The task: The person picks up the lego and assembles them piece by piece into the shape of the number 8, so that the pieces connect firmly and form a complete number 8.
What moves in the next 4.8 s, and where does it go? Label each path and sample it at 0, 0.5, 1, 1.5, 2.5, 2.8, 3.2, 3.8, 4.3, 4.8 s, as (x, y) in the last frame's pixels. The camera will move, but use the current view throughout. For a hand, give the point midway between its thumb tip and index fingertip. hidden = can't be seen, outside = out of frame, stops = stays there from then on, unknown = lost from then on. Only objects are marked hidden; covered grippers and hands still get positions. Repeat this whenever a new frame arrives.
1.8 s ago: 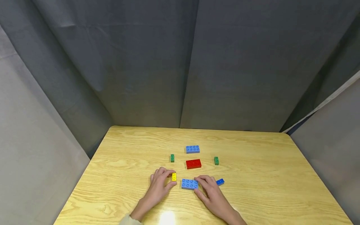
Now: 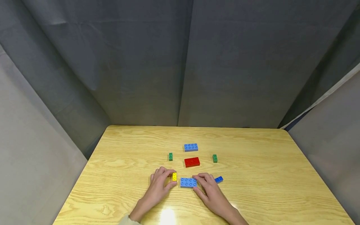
small yellow lego brick: (174, 177) (176, 177) (178, 178) (180, 179) stops
left hand: (182, 176) (183, 176) (185, 177) (187, 179) stops

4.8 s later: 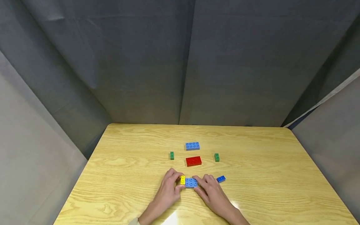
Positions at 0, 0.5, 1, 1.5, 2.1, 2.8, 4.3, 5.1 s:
small dark blue lego brick: (221, 179) (221, 179) (221, 179) (221, 179) (221, 179) (221, 179) (210, 180) (209, 180)
right hand: (198, 180) (198, 180) (199, 180) (202, 178) (216, 174) (224, 175) (212, 178) (211, 178)

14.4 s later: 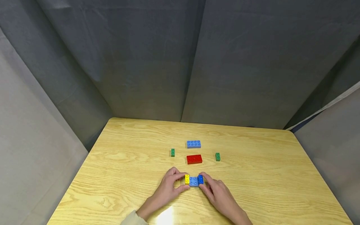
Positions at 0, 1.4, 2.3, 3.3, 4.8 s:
left hand: (194, 178) (194, 178) (193, 178) (191, 175) (198, 157)

